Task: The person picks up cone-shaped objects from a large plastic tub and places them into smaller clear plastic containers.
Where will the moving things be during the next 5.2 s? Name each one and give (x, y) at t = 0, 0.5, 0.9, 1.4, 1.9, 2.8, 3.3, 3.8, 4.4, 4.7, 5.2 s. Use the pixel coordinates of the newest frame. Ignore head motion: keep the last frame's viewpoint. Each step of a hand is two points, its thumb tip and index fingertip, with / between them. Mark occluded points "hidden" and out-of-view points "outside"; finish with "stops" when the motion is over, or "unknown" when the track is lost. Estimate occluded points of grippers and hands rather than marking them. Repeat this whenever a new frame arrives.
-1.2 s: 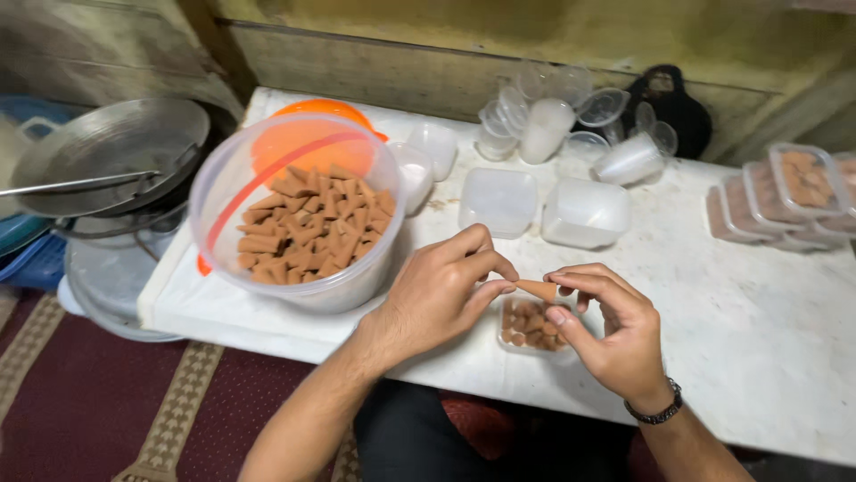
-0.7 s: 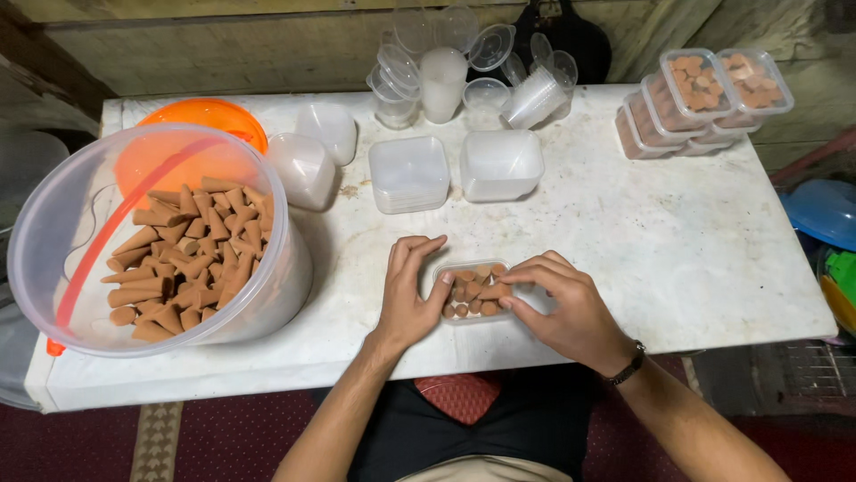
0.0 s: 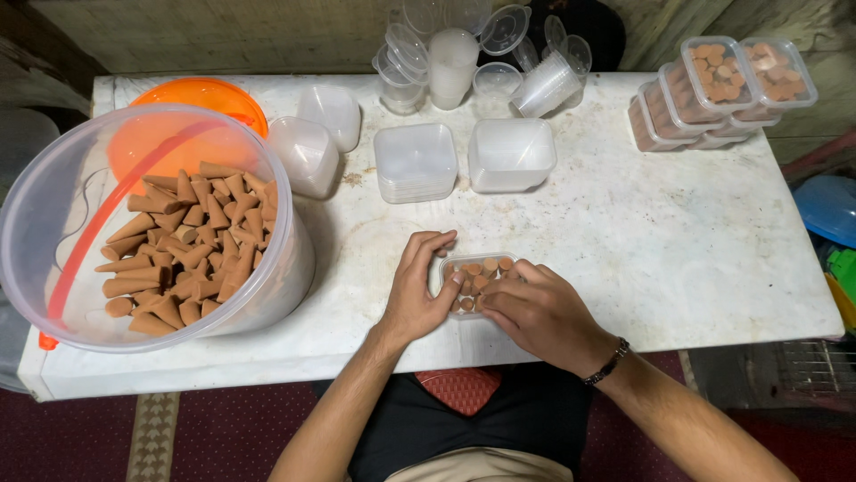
brown cone: hidden hidden hidden hidden hidden hidden hidden hidden (431, 284) (498, 286) (499, 273)
left hand: (460, 273)/(457, 233) (462, 273)/(458, 234) (464, 285)/(461, 236) (463, 286)/(463, 236) (454, 281)/(450, 240) (116, 263)/(131, 250) (179, 308)/(154, 293) (144, 303)/(138, 287) (430, 297)/(444, 274) (501, 288)/(493, 263) (506, 287)/(493, 254)
right hand: (487, 309)/(487, 309) (483, 307)/(484, 306) (510, 290)/(496, 294) (514, 290)/(493, 289) (507, 277)/(482, 274) (199, 235)/(191, 241) (207, 239)/(206, 243) (212, 232)/(200, 237) (476, 236)/(463, 238) (512, 290)/(511, 279) (511, 278)/(512, 272)

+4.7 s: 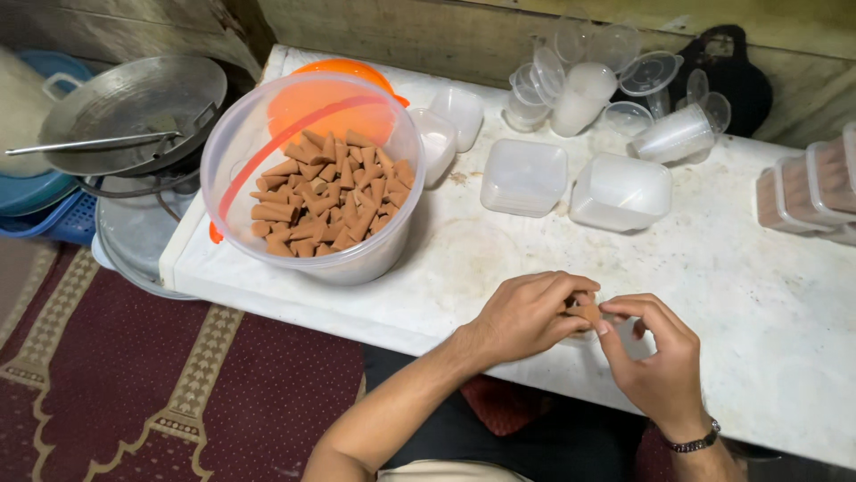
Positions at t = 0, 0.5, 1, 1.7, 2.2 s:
left hand: (590, 315)/(589, 290) (597, 315)/(592, 280) (533, 267)/(556, 260) stops
right hand: (601, 321)/(602, 310) (602, 309)/(606, 303) (555, 300)/(554, 298) (545, 300)/(548, 298) (553, 297)/(554, 293)

